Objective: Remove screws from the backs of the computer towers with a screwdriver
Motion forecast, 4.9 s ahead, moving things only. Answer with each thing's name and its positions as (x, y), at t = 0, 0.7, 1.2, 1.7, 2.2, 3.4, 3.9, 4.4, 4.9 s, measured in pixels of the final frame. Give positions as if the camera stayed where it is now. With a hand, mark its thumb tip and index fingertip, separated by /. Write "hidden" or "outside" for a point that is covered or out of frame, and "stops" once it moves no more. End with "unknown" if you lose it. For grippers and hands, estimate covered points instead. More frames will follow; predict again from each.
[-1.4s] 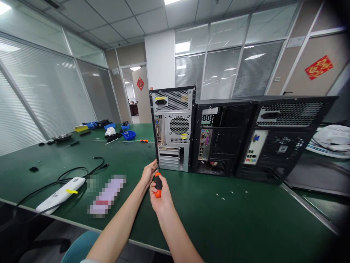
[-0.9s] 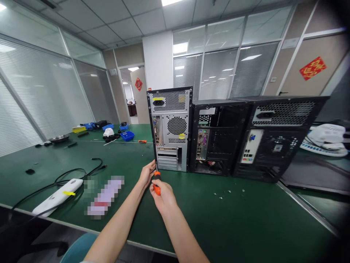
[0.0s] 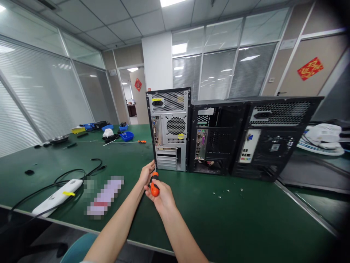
right hand: (152, 178)/(155, 182) (155, 179)/(154, 178) (155, 180)/(154, 178) (152, 181)/(155, 183) (153, 178)/(156, 180) (155, 179)/(154, 178) (155, 179)/(154, 177) stops

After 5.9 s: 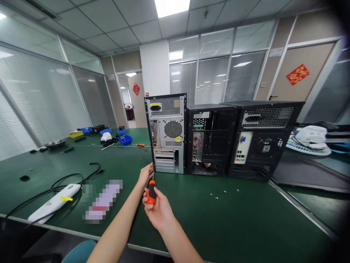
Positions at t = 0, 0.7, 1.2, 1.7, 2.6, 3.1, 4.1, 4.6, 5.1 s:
orange and black screwdriver: (152, 188) (183, 184) (208, 184) (216, 174) (215, 171) (211, 177) (206, 183) stops
left hand: (152, 168)/(154, 162) (157, 169)/(158, 166) (199, 197)/(202, 193) (218, 200)/(214, 192) (189, 172)/(188, 171) (185, 172)/(179, 169) (170, 168)/(171, 168) (173, 167)/(172, 165) (174, 167)/(174, 166)
right hand: (153, 187)/(149, 188) (191, 193)/(186, 185) (218, 188)/(211, 182) (223, 181)/(220, 174) (222, 181)/(219, 173) (219, 187)/(216, 176) (216, 193)/(212, 178) (216, 193)/(212, 178) (217, 191)/(212, 177)

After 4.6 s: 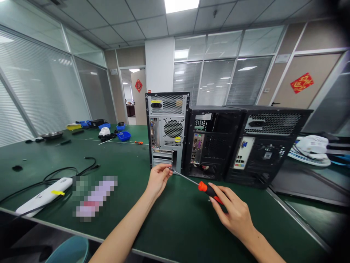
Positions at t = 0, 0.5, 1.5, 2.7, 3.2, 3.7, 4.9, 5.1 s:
orange and black screwdriver: (203, 187) (204, 186) (202, 188) (210, 143) (204, 139) (202, 138) (194, 127) (192, 125)
small metal screw: (172, 170) (172, 170) (173, 169) (193, 114) (190, 111) stops
left hand: (170, 169)/(169, 166) (171, 169)/(171, 167) (173, 170)/(172, 161) (189, 113)/(183, 88) (188, 115)/(182, 89) (189, 114)/(181, 88) (184, 113)/(182, 88) (185, 112)/(182, 88)
right hand: (213, 199)/(210, 183) (215, 197)/(211, 182) (210, 198)/(206, 187) (213, 150)/(211, 154) (206, 144)/(205, 154) (205, 142)/(201, 150) (197, 127)/(188, 128) (195, 126)/(186, 125)

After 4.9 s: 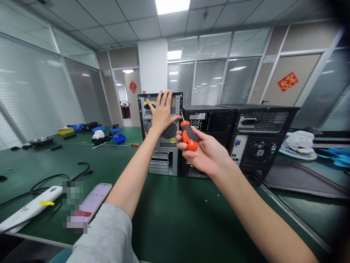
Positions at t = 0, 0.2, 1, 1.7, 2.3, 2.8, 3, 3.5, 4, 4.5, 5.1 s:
orange and black screwdriver: (186, 129) (184, 127) (188, 127) (188, 122) (188, 124) (188, 124) (186, 121) (185, 121) (184, 121) stops
right hand: (190, 129)/(181, 130) (188, 128)/(178, 128) (187, 138)/(188, 131) (182, 130)/(184, 129) (197, 131)/(185, 135) (194, 128)/(185, 133) (189, 130)/(183, 130) (187, 132)/(188, 126) (186, 132)/(189, 125) (192, 133)/(187, 131) (189, 132)/(186, 132)

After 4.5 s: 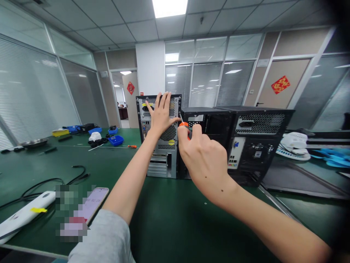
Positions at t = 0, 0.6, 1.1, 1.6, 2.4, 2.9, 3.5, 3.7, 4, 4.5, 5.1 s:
right hand: (192, 137)/(187, 135) (190, 135)/(187, 135) (189, 134)/(189, 139) (184, 133)/(191, 137) (181, 134)/(192, 137) (183, 133)/(196, 140) (196, 138)/(191, 135) (197, 138)/(191, 135) (198, 134)/(194, 132) (198, 137)/(198, 141) (193, 135)/(196, 134)

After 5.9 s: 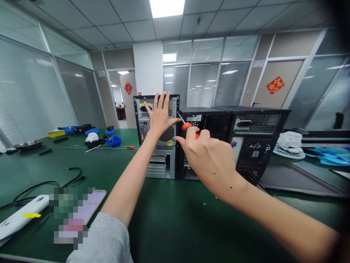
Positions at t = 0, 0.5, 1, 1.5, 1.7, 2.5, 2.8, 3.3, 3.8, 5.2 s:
orange and black screwdriver: (187, 127) (190, 127) (188, 127) (188, 127) (188, 127) (187, 126) (186, 128) (184, 128) (182, 129) (183, 121)
right hand: (180, 141)/(195, 133) (209, 139)/(200, 131) (202, 140)/(197, 136) (201, 136)/(197, 134) (200, 135)/(199, 134) (191, 135)/(198, 138) (190, 139)/(196, 140) (188, 139)/(193, 141) (195, 141)/(188, 139) (199, 129)/(195, 131)

